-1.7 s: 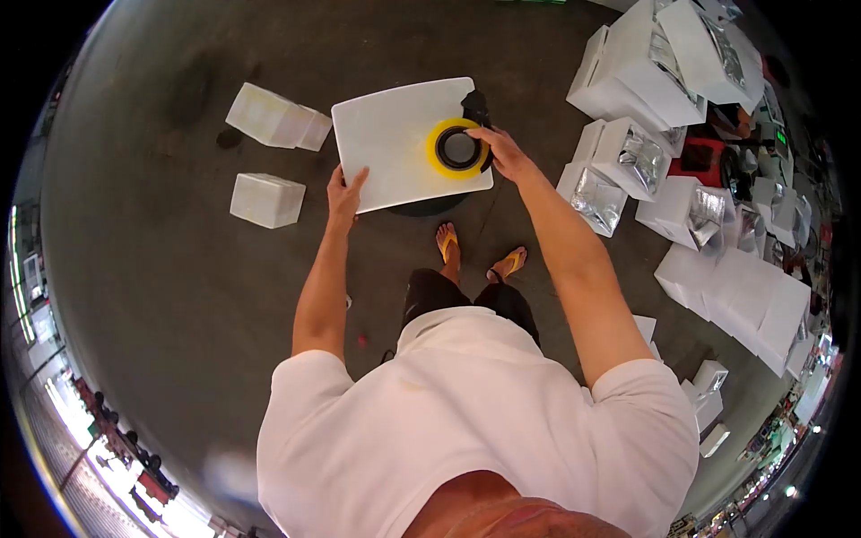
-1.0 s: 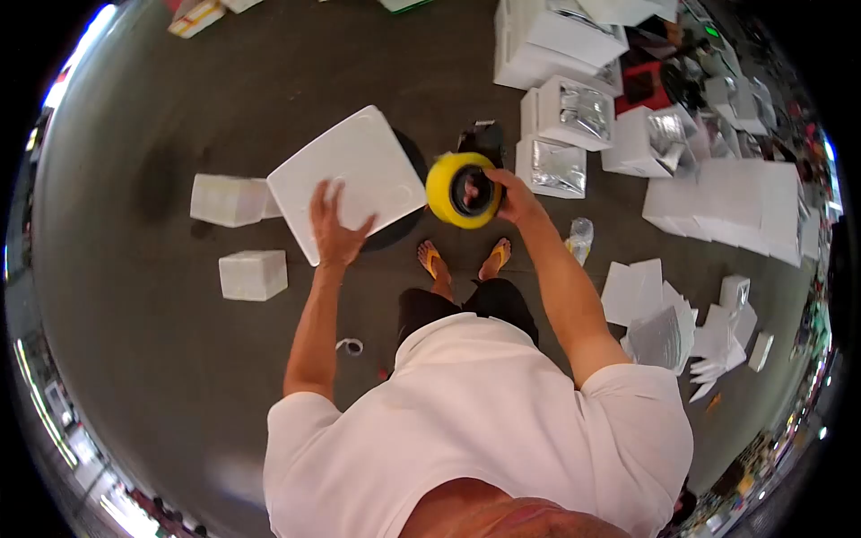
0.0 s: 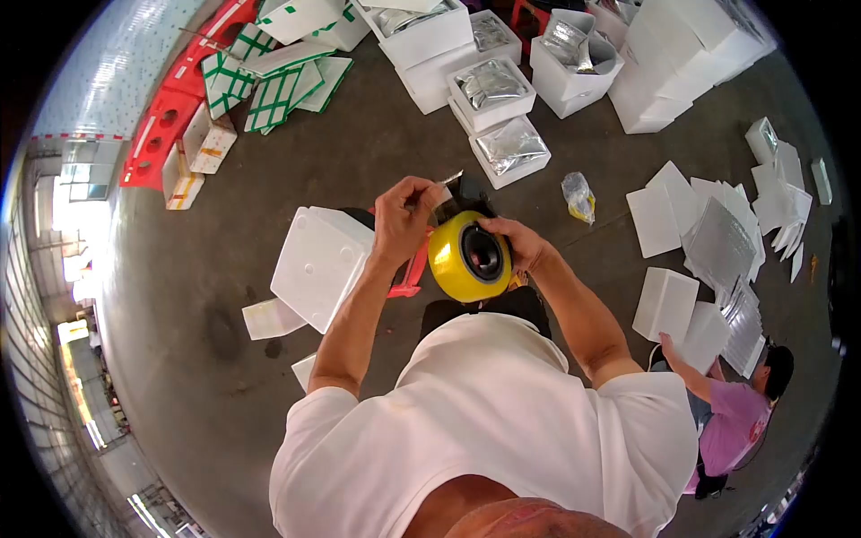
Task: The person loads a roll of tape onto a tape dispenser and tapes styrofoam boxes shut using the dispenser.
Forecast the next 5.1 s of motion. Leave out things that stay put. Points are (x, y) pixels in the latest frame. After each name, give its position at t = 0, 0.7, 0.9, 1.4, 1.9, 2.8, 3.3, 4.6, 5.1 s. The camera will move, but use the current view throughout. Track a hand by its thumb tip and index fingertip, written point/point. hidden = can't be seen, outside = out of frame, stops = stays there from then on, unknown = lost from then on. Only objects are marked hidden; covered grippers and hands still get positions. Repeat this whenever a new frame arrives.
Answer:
tape dispenser with yellow tape roll: (470, 249) (415, 310) (411, 320) (477, 323) (493, 341) (496, 379) (503, 375) (522, 342) (498, 338)
left hand: (435, 188)/(436, 191) (402, 245)/(405, 241) (417, 266)/(419, 260) (485, 251)/(482, 243) (516, 274)/(506, 267) (515, 339)/(517, 330) (532, 304)/(530, 295) (515, 368)/(528, 324) (509, 286)/(509, 264)
right hand: (482, 220)/(461, 224) (447, 287)/(432, 274) (447, 296)/(426, 281) (509, 294)/(472, 277) (529, 314)/(490, 289) (537, 346)/(496, 324) (541, 353)/(521, 323) (556, 328)/(556, 305) (534, 320)/(507, 312)

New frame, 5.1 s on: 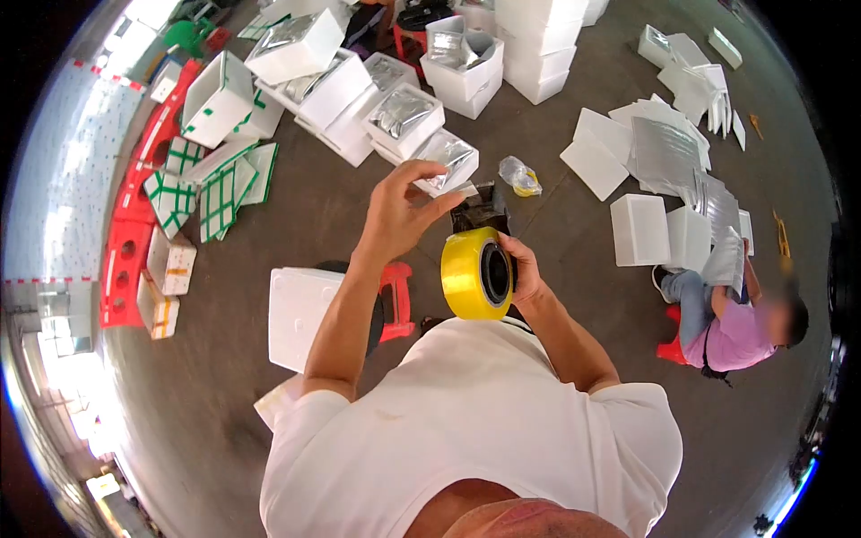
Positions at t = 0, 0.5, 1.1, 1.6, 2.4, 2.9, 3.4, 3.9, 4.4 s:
white styrofoam box: (307, 317) (307, 317) (312, 293) (311, 295) (304, 294) (303, 297) (303, 297) (307, 301) (315, 297)
tape dispenser with yellow tape roll: (478, 265) (446, 270) (377, 251) (349, 249) (361, 259) (371, 272) (369, 282) (343, 259) (393, 311)
left hand: (451, 189)/(444, 174) (333, 247)/(311, 233) (349, 279)/(318, 256) (345, 287)/(317, 267) (344, 290)/(318, 269) (345, 297)/(323, 275) (347, 297)/(324, 273) (314, 263)/(297, 262) (287, 261)/(274, 271)
right hand: (499, 231)/(473, 238) (459, 244)/(447, 250) (378, 232)/(378, 227) (349, 233)/(351, 226) (360, 241)/(359, 239) (357, 270)/(345, 266) (362, 275)/(353, 267) (331, 251)/(324, 243) (385, 306)/(374, 293)

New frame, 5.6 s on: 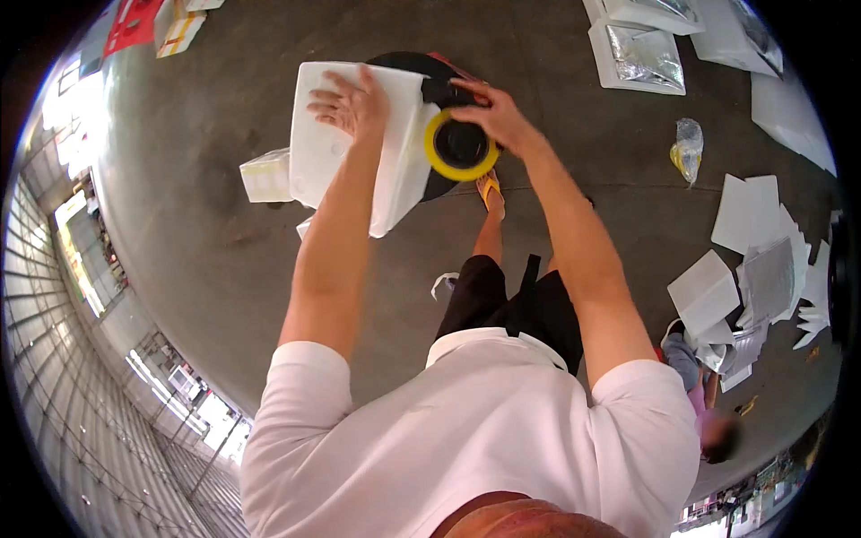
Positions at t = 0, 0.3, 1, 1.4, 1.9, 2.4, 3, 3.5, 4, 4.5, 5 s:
white styrofoam box: (363, 145) (357, 143) (371, 151) (382, 139) (387, 136) (386, 138) (386, 133) (382, 131) (382, 139) (372, 143) (390, 149)
tape dispenser with yellow tape roll: (460, 137) (440, 100) (479, 139) (512, 202) (472, 265) (468, 170) (453, 53) (480, 180) (471, 141) (445, 143) (506, 192)
left hand: (354, 79)/(315, 87) (401, 140)/(381, 115) (417, 120)/(386, 93) (404, 90)/(369, 75) (374, 73)/(338, 78) (354, 74)/(327, 84) (368, 70)/(335, 77) (383, 96)/(349, 87) (411, 135)/(388, 103) (371, 118)/(343, 99) (435, 201)/(442, 154)
right hand: (454, 115)/(451, 84) (423, 80)/(414, 60) (464, 116)/(454, 94) (504, 187)/(487, 153) (472, 270)/(444, 246) (503, 155)/(531, 140) (461, 33)/(483, 6) (500, 175)/(532, 150) (486, 138)/(527, 119) (460, 134)/(497, 110) (524, 174)/(526, 153)

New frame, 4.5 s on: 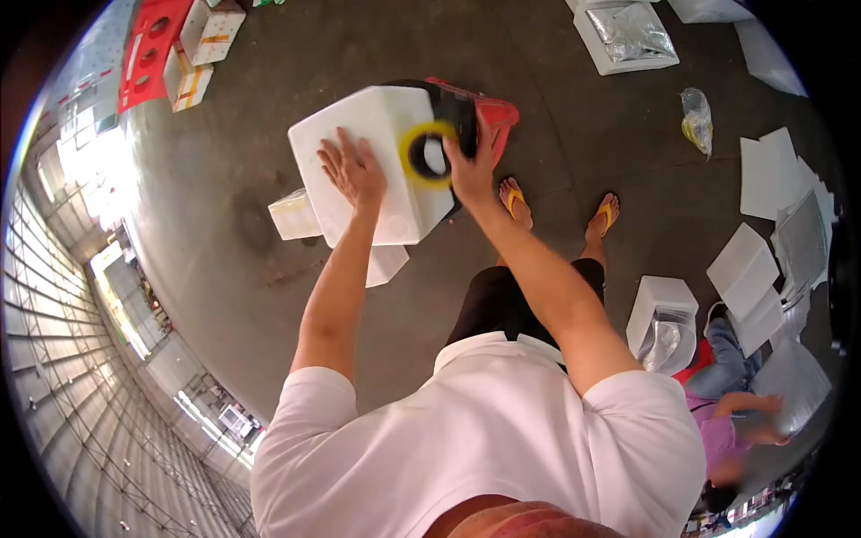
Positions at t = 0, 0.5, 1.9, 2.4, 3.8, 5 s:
white styrofoam box: (373, 165) (385, 167) (394, 159) (388, 153) (371, 179) (350, 171)
tape dispenser with yellow tape roll: (436, 152) (511, 192) (515, 213) (509, 199) (505, 184) (525, 216)
left hand: (366, 142)/(338, 128) (439, 211)/(435, 163) (365, 96)/(314, 100) (382, 99)/(323, 94) (321, 110)/(296, 125) (262, 183)/(283, 184)
right hand: (448, 140)/(480, 110) (523, 169)/(525, 150) (509, 197)/(498, 173) (500, 186)/(490, 163) (523, 172)/(523, 165) (553, 197)/(540, 178)

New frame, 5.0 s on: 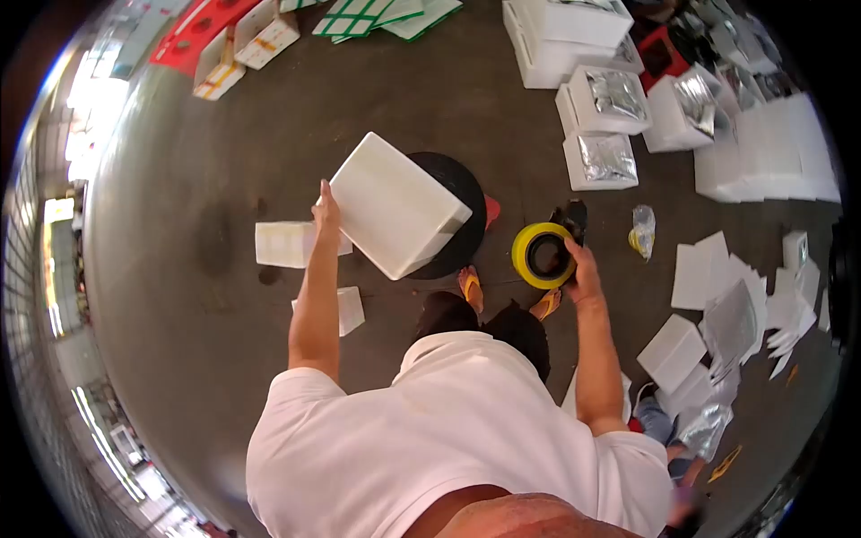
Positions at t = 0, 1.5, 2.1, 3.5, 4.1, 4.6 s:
white styrofoam box: (396, 204) (442, 209) (410, 215) (415, 222) (406, 225) (427, 222)
tape dispenser with yellow tape roll: (546, 252) (508, 268) (495, 265) (494, 291) (492, 228) (501, 225)
left hand: (327, 179)/(327, 194) (445, 170)/(433, 148) (389, 142)/(370, 135) (406, 165)/(394, 149) (378, 153)/(350, 148) (458, 230)/(457, 199)
right hand: (569, 239)/(557, 231) (501, 255)/(496, 236) (490, 251)/(487, 232) (488, 279)/(484, 258) (507, 222)/(520, 217) (489, 213)/(475, 200)

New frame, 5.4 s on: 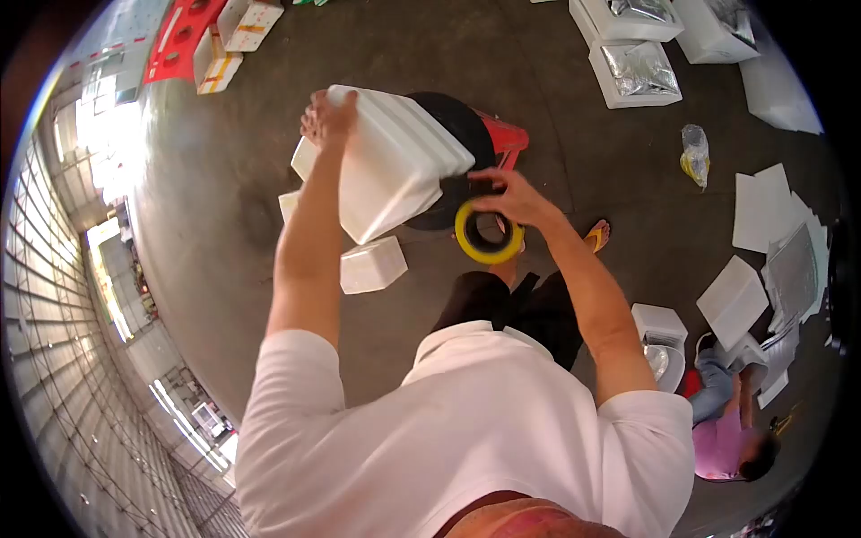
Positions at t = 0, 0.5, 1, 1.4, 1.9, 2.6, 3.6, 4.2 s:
white styrofoam box: (383, 161) (368, 161) (388, 175) (384, 178) (365, 183) (357, 169) (404, 156) (402, 174)
tape dispenser with yellow tape roll: (487, 225) (482, 185) (480, 271) (503, 184) (399, 122) (445, 170) (522, 219) (511, 238)
left hand: (354, 96)/(324, 94) (405, 173)/(406, 141) (363, 103)/(347, 103) (337, 108)/(325, 118) (293, 203)/(324, 190) (383, 230)/(371, 223) (424, 111)/(403, 97) (377, 105)/(350, 102)
right hand: (478, 203)/(470, 179) (465, 164)/(457, 148) (468, 250)/(463, 222) (504, 183)/(518, 171) (424, 101)/(407, 103) (459, 144)/(444, 150) (511, 206)/(504, 181) (500, 225)/(494, 199)

